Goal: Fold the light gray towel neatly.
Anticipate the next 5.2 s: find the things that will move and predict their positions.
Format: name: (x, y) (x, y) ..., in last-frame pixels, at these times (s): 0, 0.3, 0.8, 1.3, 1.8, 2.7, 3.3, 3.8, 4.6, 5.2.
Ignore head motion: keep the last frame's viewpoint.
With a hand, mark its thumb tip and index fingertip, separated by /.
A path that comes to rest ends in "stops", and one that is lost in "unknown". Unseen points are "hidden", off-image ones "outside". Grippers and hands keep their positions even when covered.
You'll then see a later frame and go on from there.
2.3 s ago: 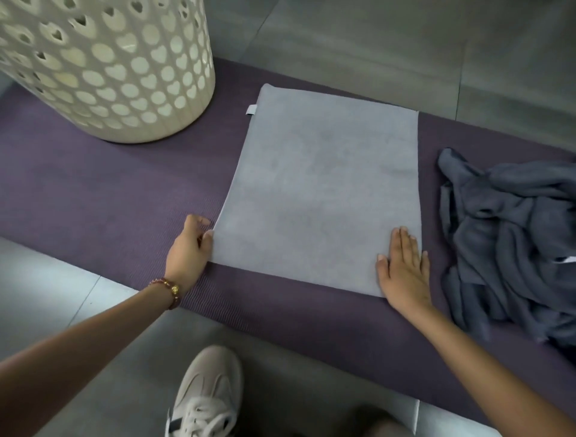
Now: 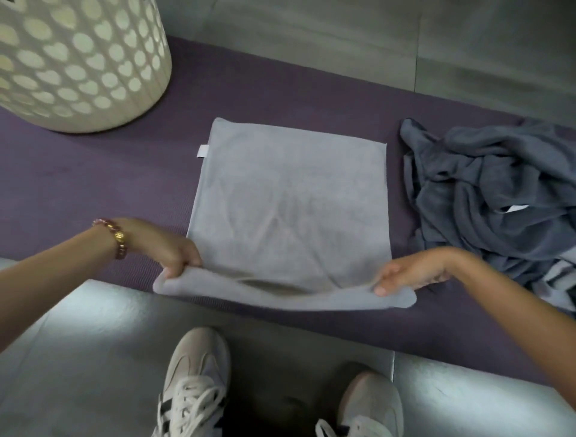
light gray towel: (290, 216) (296, 187) (297, 180) (296, 182) (296, 181) (297, 175) (299, 178) (297, 178) (299, 182) (254, 164)
left hand: (163, 277)/(186, 276) (204, 144)/(207, 139) (209, 119)/(204, 120) (214, 116)/(209, 121) (234, 116)/(218, 99) (275, 221)/(280, 193) (209, 200)/(198, 179) (215, 190)/(206, 196) (230, 207)/(226, 183) (207, 152)/(226, 162)
right hand: (375, 299)/(372, 306) (383, 167)/(375, 158) (395, 135)/(393, 148) (389, 134)/(389, 147) (367, 138)/(390, 125) (319, 222)/(319, 197) (374, 218)/(397, 215) (379, 199)/(380, 209) (373, 192)/(374, 199) (208, 174)/(219, 158)

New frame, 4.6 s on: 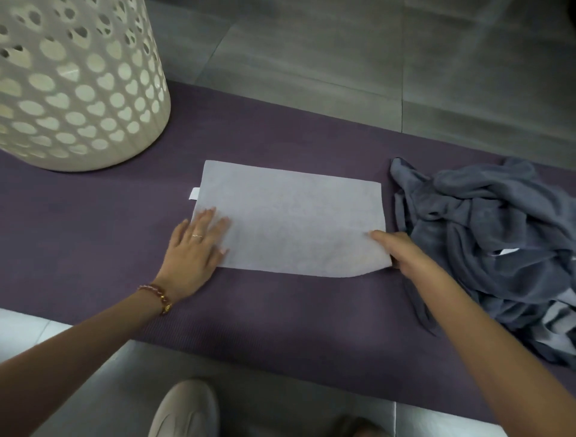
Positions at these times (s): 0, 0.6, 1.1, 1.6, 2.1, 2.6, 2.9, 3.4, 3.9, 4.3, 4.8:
light gray towel: (293, 221) (249, 206) (245, 216) (241, 211) (230, 212) (238, 210) (237, 215) (234, 209) (234, 209) (234, 209) (235, 213)
left hand: (224, 247)/(220, 222) (201, 193)/(221, 202) (216, 218)/(207, 223) (212, 226)/(204, 211) (194, 231)/(185, 222) (223, 212)/(228, 187) (242, 189)/(237, 165) (241, 189)/(239, 167) (239, 226)/(241, 201) (197, 256)/(211, 225) (189, 238)/(211, 211)
right hand: (367, 232)/(368, 237) (202, 216)/(213, 199) (249, 174)/(253, 156) (232, 180)/(234, 166) (216, 163)/(220, 163) (250, 147)/(265, 165) (259, 165)/(267, 170) (243, 180)/(244, 159) (240, 232)/(251, 204) (301, 241)/(292, 222) (283, 261)/(259, 233)

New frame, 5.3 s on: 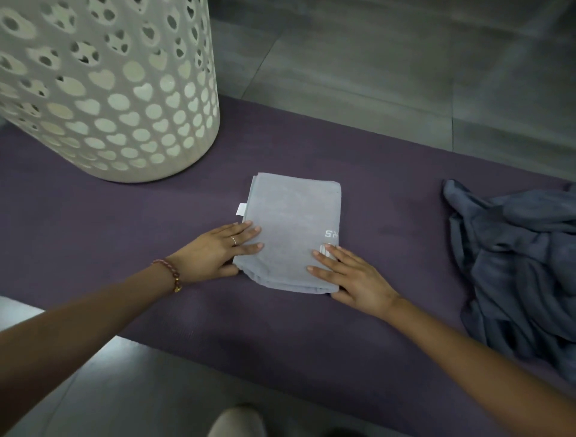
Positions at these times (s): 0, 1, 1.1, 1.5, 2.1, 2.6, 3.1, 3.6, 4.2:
light gray towel: (290, 232) (296, 225) (296, 226) (296, 223) (302, 225) (300, 226) (297, 226) (296, 227) (182, 190)
left hand: (243, 264)/(262, 238) (275, 223)/(256, 197) (269, 217)/(256, 200) (261, 200)/(255, 201) (300, 218)/(301, 194) (304, 224)/(303, 199) (260, 219)/(236, 205) (262, 228)/(245, 230) (190, 223)/(178, 221)
right hand: (326, 283)/(310, 261) (345, 208)/(341, 209) (344, 208)/(340, 194) (331, 199)/(341, 202) (323, 193)/(337, 195) (314, 213)/(320, 192) (328, 216)/(348, 215) (320, 228)/(318, 221) (212, 154)/(223, 153)

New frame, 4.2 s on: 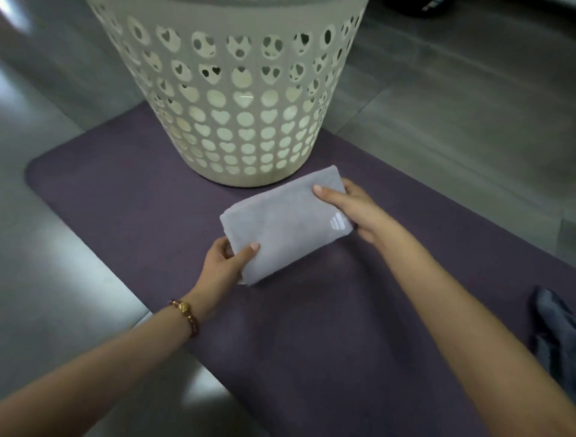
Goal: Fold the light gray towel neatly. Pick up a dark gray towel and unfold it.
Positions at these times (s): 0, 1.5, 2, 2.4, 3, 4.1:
left hand: (266, 246)/(251, 237) (482, 361)/(488, 363) (537, 387)/(560, 384) outside unknown
right hand: (312, 191)/(316, 188) outside outside outside unknown

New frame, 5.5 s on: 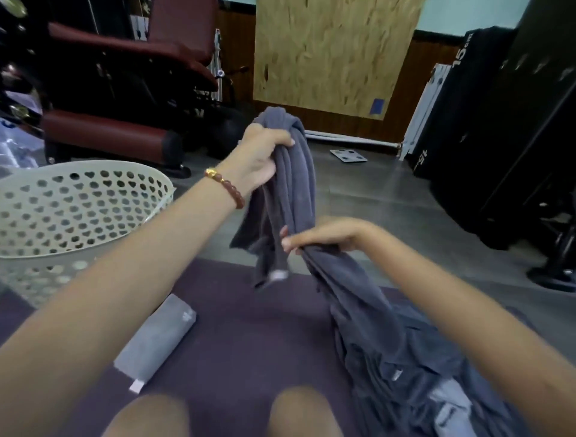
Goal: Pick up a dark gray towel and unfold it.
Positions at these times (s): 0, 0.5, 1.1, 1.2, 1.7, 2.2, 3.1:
dark gray towel: (301, 221) (274, 273) (264, 265) (262, 266) (270, 275) (279, 285) (287, 206)
left hand: (290, 146)/(286, 134) (324, 239)/(302, 178) (263, 192)/(262, 183) (255, 193)/(255, 190) (233, 218)/(221, 212) (214, 236)/(218, 233) (207, 104)/(219, 114)
right hand: (282, 246)/(287, 250) (306, 180)/(302, 181) (282, 234)/(284, 201) (295, 216)/(289, 206) (351, 224)/(345, 218) (364, 239)/(365, 229) (406, 147)/(402, 151)

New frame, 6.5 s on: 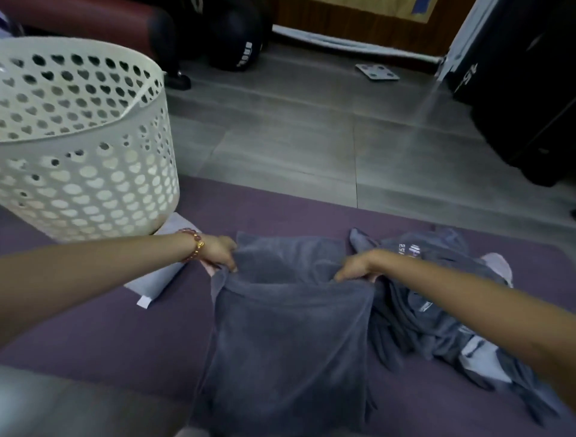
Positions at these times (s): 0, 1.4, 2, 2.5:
dark gray towel: (290, 333) (284, 310) (289, 310) (315, 165)
left hand: (236, 270)/(232, 263) (241, 243)/(236, 241) (230, 232)/(233, 230) (232, 37)/(233, 38)
right hand: (331, 287)/(337, 285) (332, 250)/(336, 248) (358, 227)/(363, 227) (460, 83)/(466, 84)

